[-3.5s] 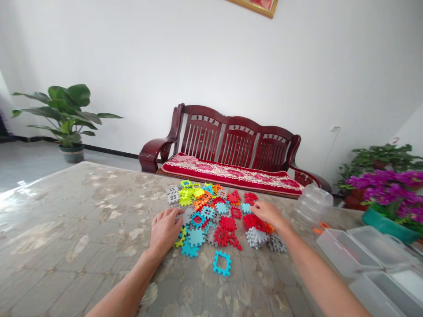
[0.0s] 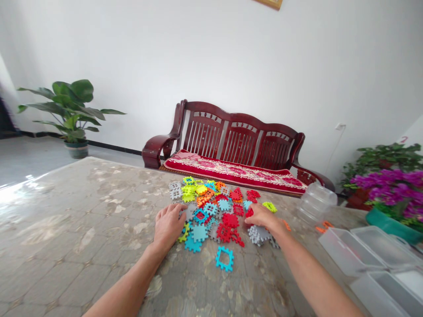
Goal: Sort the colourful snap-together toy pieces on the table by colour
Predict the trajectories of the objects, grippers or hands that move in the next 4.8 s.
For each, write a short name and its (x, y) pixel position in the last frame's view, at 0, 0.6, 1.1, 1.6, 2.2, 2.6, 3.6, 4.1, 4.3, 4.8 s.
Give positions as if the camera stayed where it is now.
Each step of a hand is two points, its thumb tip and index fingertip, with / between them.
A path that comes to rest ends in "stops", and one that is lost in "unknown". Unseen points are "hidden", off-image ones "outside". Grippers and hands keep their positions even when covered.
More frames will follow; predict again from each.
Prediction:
red snap-together toy piece: (252, 195) (252, 195) (252, 195) (252, 195) (256, 199) (256, 199) (258, 201) (260, 197) (260, 197) (263, 201)
right hand: (248, 221)/(249, 215) (249, 223)/(250, 215) (256, 201)/(258, 199) (247, 192)/(252, 185) (253, 200)/(249, 196) (261, 209)/(247, 198) (258, 204)/(254, 201) stops

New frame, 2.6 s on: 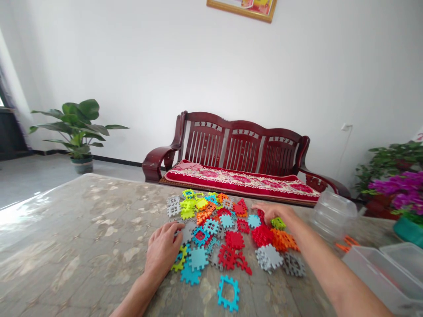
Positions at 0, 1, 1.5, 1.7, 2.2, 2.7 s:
red snap-together toy piece: (261, 215) (265, 217) (266, 212) (266, 212) (270, 217) (268, 215)
right hand: (268, 223)/(253, 211) (266, 217)/(261, 214) (265, 217)/(261, 213) (265, 218)/(261, 212) (266, 219)/(263, 216) (262, 213)/(256, 207)

